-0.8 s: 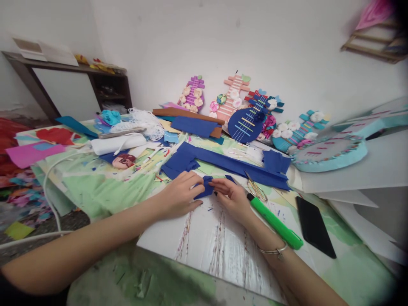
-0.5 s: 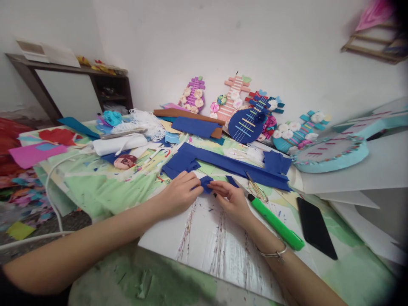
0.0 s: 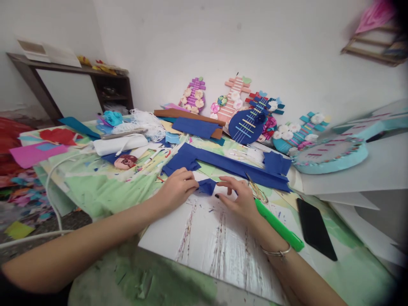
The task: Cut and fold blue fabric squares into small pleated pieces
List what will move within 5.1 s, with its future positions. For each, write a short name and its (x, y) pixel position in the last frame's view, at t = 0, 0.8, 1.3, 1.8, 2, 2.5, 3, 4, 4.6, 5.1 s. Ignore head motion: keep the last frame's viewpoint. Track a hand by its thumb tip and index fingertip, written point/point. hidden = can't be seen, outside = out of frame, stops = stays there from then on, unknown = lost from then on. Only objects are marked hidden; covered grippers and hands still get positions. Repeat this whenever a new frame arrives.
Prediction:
left hand: (198, 185)/(198, 189) (197, 184)/(198, 188) (198, 188)/(199, 192) (196, 188)/(198, 191) (197, 187)/(197, 190) (197, 188)/(197, 189) (198, 186)/(196, 189) (197, 187)/(196, 192) (197, 189)/(200, 188) (203, 193)/(203, 196)
right hand: (219, 194)/(218, 180) (218, 193)/(213, 197) (219, 194)/(213, 195) (219, 193)/(216, 195) (219, 193)/(218, 195) (218, 192)/(218, 195) (218, 192)/(219, 196) (219, 192)/(219, 196) (219, 193)/(219, 194) (214, 194)/(206, 195)

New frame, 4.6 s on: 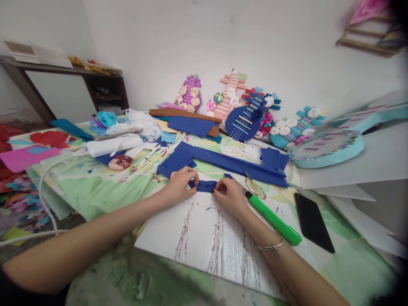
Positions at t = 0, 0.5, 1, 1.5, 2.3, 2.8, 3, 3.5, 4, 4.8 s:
left hand: (194, 187)/(197, 186) (200, 191)/(200, 194) (197, 192)/(203, 196) (192, 189)/(195, 196) (200, 186)/(203, 172) (203, 185)/(205, 181) (206, 185)/(207, 176) (207, 185)/(212, 178) (207, 183)/(211, 177) (207, 182)/(211, 178)
right hand: (217, 190)/(216, 191) (211, 192)/(204, 193) (217, 191)/(213, 198) (220, 191)/(216, 200) (212, 190)/(212, 174) (215, 187)/(214, 180) (214, 189)/(214, 179) (212, 187)/(214, 186) (212, 187)/(214, 186) (222, 186)/(219, 180)

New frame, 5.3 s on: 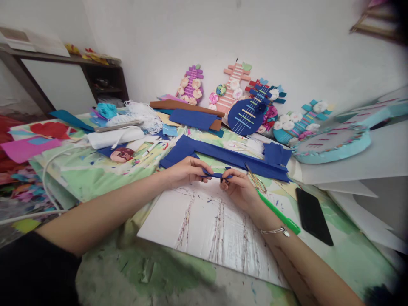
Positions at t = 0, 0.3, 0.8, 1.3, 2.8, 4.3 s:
left hand: (209, 175)/(213, 172) (208, 174)/(212, 173) (204, 175)/(208, 174) (208, 174)/(201, 168) (213, 180)/(211, 172) (211, 178)/(211, 177)
right hand: (226, 179)/(225, 177) (227, 180)/(226, 177) (232, 178)/(230, 177) (231, 177)/(231, 180) (219, 177)/(220, 169) (220, 177)/(222, 175)

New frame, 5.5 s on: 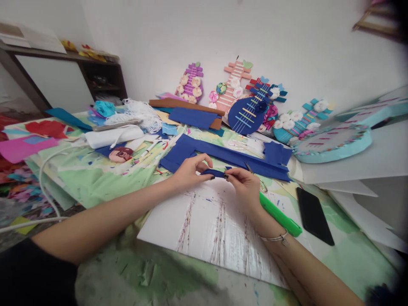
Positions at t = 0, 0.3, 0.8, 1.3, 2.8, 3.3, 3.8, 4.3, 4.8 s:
small blue fabric square: (216, 173) (218, 173) (218, 173) (217, 171) (239, 178) (238, 180) (230, 169) stops
small blue fabric square: hidden hidden hidden hidden hidden hidden hidden (185, 147) (211, 172)
left hand: (214, 178)/(211, 169) (214, 174)/(209, 172) (212, 173)/(210, 168) (206, 171)/(207, 167) unknown
right hand: (226, 176)/(225, 174) (227, 175)/(225, 174) (227, 175)/(225, 174) (231, 174)/(228, 172) (247, 180)/(241, 176) (244, 178)/(240, 181) (227, 180)/(223, 180) (226, 180)/(220, 178) (223, 187)/(217, 185)

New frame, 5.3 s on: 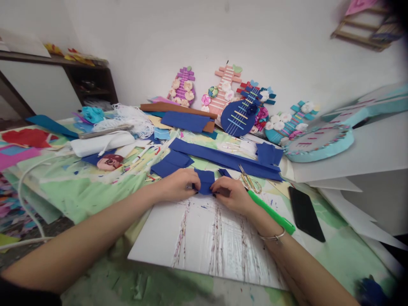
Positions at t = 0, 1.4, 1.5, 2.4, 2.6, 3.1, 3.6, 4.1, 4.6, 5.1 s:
left hand: (194, 189)/(200, 193) (199, 166)/(200, 166) (197, 164)/(198, 163) (198, 184)/(203, 186) (200, 185)/(203, 186) (197, 189)/(200, 190) (193, 190)/(198, 192) (196, 188)/(200, 195) (200, 184)/(205, 189) (199, 189)/(203, 188)
right hand: (220, 193)/(214, 194) (217, 178)/(218, 167) (215, 185)/(216, 165) (216, 189)/(216, 178) (218, 190)/(212, 175) (217, 192)/(210, 186) (216, 193)/(212, 196) (218, 191)/(211, 193) (215, 188)/(210, 186) (210, 191)/(208, 188)

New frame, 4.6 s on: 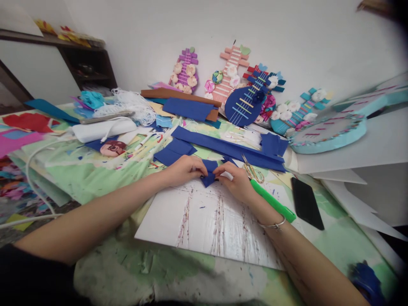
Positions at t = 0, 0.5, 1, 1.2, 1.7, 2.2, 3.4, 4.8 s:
left hand: (203, 172)/(208, 177) (202, 177)/(206, 176) (201, 177)/(206, 176) (201, 177)/(206, 176) (200, 177)/(206, 176) (200, 176)/(206, 176) (204, 181)/(208, 186) (199, 194)/(207, 187)
right hand: (218, 176)/(214, 174) (213, 179)/(211, 176) (211, 178)/(210, 174) (212, 179)/(210, 178) (211, 178)/(212, 179) (213, 177)/(212, 180) (211, 176)/(206, 183) (214, 178)/(214, 180)

